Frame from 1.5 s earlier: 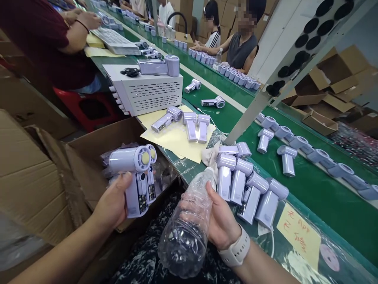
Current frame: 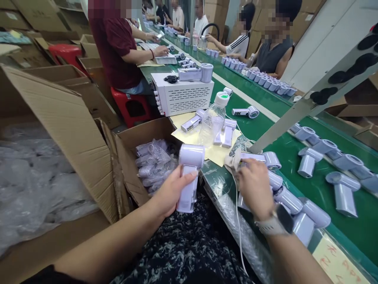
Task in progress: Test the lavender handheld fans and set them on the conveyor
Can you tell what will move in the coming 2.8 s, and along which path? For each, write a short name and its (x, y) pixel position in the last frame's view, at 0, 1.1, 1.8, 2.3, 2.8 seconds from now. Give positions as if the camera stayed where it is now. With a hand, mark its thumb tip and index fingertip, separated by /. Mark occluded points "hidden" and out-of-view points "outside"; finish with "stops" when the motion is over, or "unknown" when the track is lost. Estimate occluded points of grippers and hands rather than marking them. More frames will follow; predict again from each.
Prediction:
white wiping cloth: (234, 158) (337, 267) outside stops
white charging cable: (239, 225) (239, 225) (260, 273) outside outside
lavender handheld fan: (190, 174) (310, 259) (315, 215) (371, 230) (334, 215)
lavender handheld fan: hidden hidden (344, 228) outside (368, 223)
left hand: (202, 170)/(197, 164) outside/(320, 265) (345, 234)/(303, 225) outside/(360, 235) (327, 189)/(328, 220)
right hand: (243, 172)/(238, 175) (368, 264)/(341, 232) (304, 246)/(307, 250) outside (318, 271)/(302, 273)

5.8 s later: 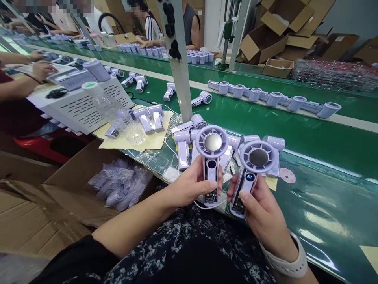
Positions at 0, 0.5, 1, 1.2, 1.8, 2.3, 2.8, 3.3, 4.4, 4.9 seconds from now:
lavender handheld fan: (211, 160) (213, 165) (212, 161) (214, 161) (215, 164) (219, 172) (216, 167) (230, 176) (219, 205) (199, 176)
lavender handheld fan: (251, 174) (247, 174) (245, 176) (247, 175) (253, 176) (254, 183) (251, 183) (264, 183) (267, 222) (318, 216)
left hand: (222, 185)/(217, 169) (222, 189)/(217, 173) (221, 176)/(217, 171) (222, 175)/(217, 169) (226, 179)/(218, 166) (214, 168)/(213, 162) (217, 157)/(231, 171) (230, 180)/(222, 172) (220, 192)/(228, 203) unknown
right hand: (241, 189)/(238, 174) (242, 191)/(234, 177) (245, 185)/(235, 180) (246, 184)/(234, 178) (251, 181)/(242, 178) (263, 179)/(245, 176) (258, 173)/(242, 176) (277, 178)/(261, 174) (259, 212)/(257, 205) unknown

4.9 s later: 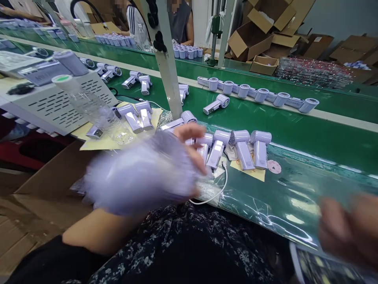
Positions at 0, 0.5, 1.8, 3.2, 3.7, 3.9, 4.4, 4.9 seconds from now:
white charging cable: (214, 197) (214, 197) (214, 197) (198, 206) (194, 214) (193, 211) (190, 214) (187, 208)
lavender handheld fan: (189, 173) (165, 142) hidden hidden hidden hidden hidden hidden
lavender handheld fan: (298, 202) (351, 190) (343, 181) hidden hidden hidden hidden hidden
lavender handheld fan: hidden hidden (174, 146) (173, 140) (172, 140) (177, 141) (163, 141) (158, 146)
lavender handheld fan: (217, 103) (217, 103) (217, 103) (197, 137) (198, 137) (202, 136) (192, 137) (191, 141)

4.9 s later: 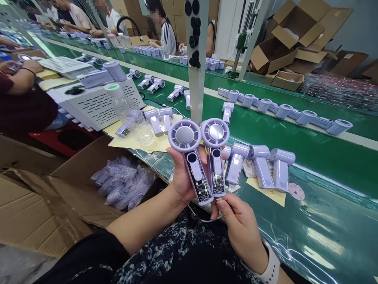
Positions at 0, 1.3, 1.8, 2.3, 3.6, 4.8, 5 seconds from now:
white charging cable: (207, 221) (223, 214) stops
lavender handheld fan: (190, 156) (223, 169) (224, 168) (218, 163) (217, 172) (225, 177) (229, 179)
lavender handheld fan: (216, 152) (263, 177) (255, 176) (254, 181) (251, 187) (258, 199) (266, 200)
left hand: (172, 144)/(204, 163) (233, 196)/(232, 176) (233, 191)/(228, 177) (225, 180)/(222, 171) (225, 175)/(220, 174) (224, 176)/(231, 176) (230, 182)/(231, 171)
right hand: (218, 197)/(215, 220) (262, 194)/(255, 180) (252, 190)/(245, 179) (254, 191)/(245, 184) (251, 193)/(244, 186) (272, 190)/(253, 198) (285, 196)/(271, 195)

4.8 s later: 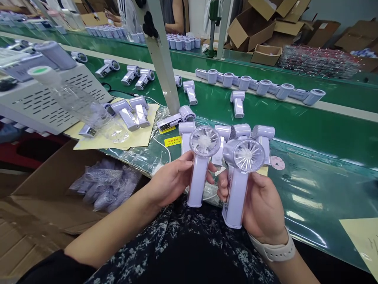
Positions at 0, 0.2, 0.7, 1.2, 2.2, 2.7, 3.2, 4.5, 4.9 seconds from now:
lavender handheld fan: (201, 162) (205, 163) (211, 173) (212, 173) (91, 176) (101, 159) (110, 143) (249, 175) (268, 176)
lavender handheld fan: (240, 177) (248, 176) (244, 177) (239, 178) hidden hidden (369, 196) (255, 156) (273, 159)
left hand: (198, 161)/(208, 159) (205, 165)/(209, 155) (206, 180)/(209, 163) (214, 185)/(208, 167) (114, 174)/(166, 149) unknown
right hand: (248, 166)/(230, 177) (260, 169)/(247, 172) (246, 167)/(238, 155) (246, 170)/(238, 157) unknown

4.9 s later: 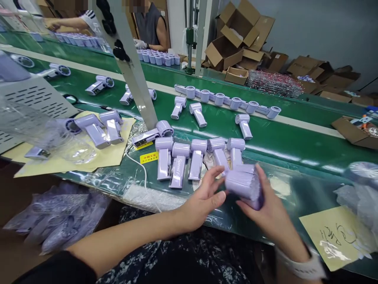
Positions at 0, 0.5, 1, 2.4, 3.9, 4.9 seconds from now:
white charging cable: (189, 216) (189, 216) (189, 216) (157, 252) (172, 224) hidden
lavender handheld fan: (179, 163) (179, 163) (173, 156) (157, 162) (161, 166) (177, 174)
lavender handheld fan: (243, 125) (243, 125) (194, 110) (140, 165) (207, 180) (197, 189)
left hand: (224, 192)/(225, 167) (192, 183)/(202, 176) (177, 180)/(185, 177) (113, 167)/(162, 171) (155, 181)/(171, 169) (179, 196)/(182, 183)
right hand: (239, 198)/(257, 166) (247, 136)/(248, 134) (198, 110)/(201, 111) (172, 203)/(171, 221) (197, 196)/(200, 176) (200, 199)/(197, 185)

